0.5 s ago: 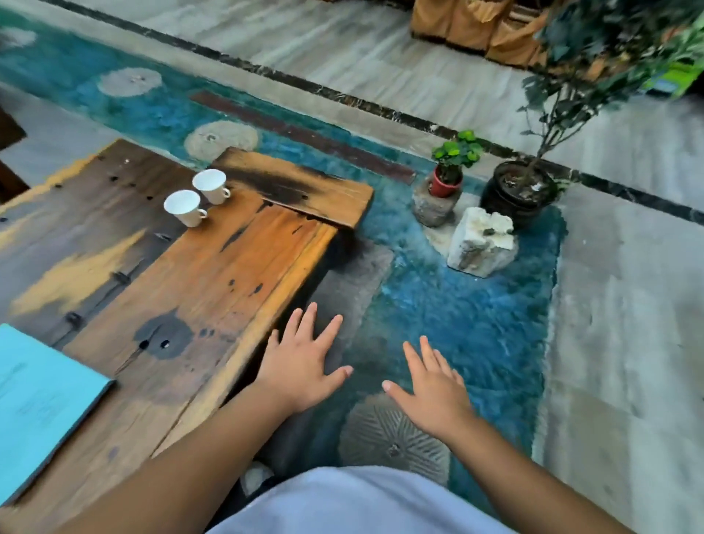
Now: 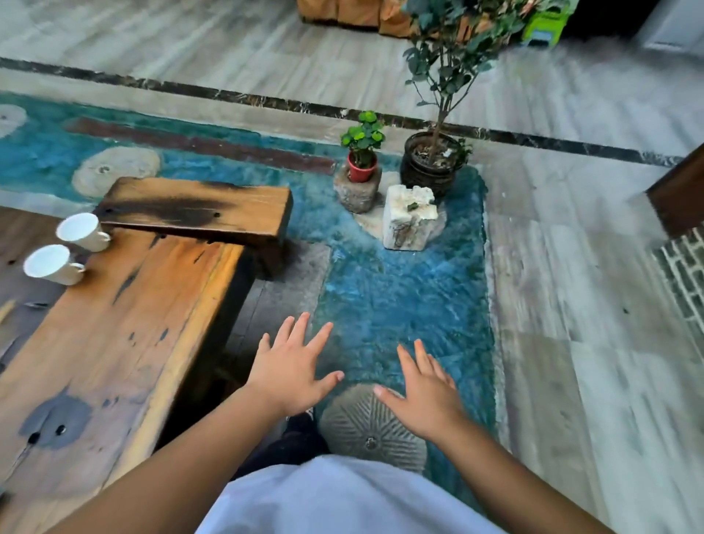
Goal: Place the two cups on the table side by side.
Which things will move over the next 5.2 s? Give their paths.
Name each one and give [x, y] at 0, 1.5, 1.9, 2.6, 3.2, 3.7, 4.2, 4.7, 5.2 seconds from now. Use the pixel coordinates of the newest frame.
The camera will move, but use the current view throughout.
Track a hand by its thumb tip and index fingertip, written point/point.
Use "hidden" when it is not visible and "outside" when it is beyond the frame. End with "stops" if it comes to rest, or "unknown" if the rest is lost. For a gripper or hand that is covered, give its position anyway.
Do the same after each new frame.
white cup with handle: [52, 265] [52, 265] [52, 265] [52, 265] [52, 265] [54, 260] [54, 260] [74, 268] [135, 274]
white cup with handle: [83, 231] [83, 231] [83, 231] [83, 231] [83, 231] [79, 235] [79, 234] [106, 233] [162, 238]
left hand: [342, 371]/[329, 319] [181, 251]/[144, 260] [179, 259]/[142, 274] [102, 237]/[67, 250] [62, 243]/[17, 253] [76, 252]/[28, 260] [73, 251]/[29, 260] [92, 258]/[46, 269] [153, 264]/[107, 275]
right hand: [375, 386]/[400, 344] [228, 230]/[216, 212] [202, 245]/[184, 233] [136, 230]/[120, 215] [73, 237]/[52, 220] [81, 243]/[59, 229] [79, 243]/[60, 229] [107, 240]/[88, 227] [167, 246]/[144, 234]

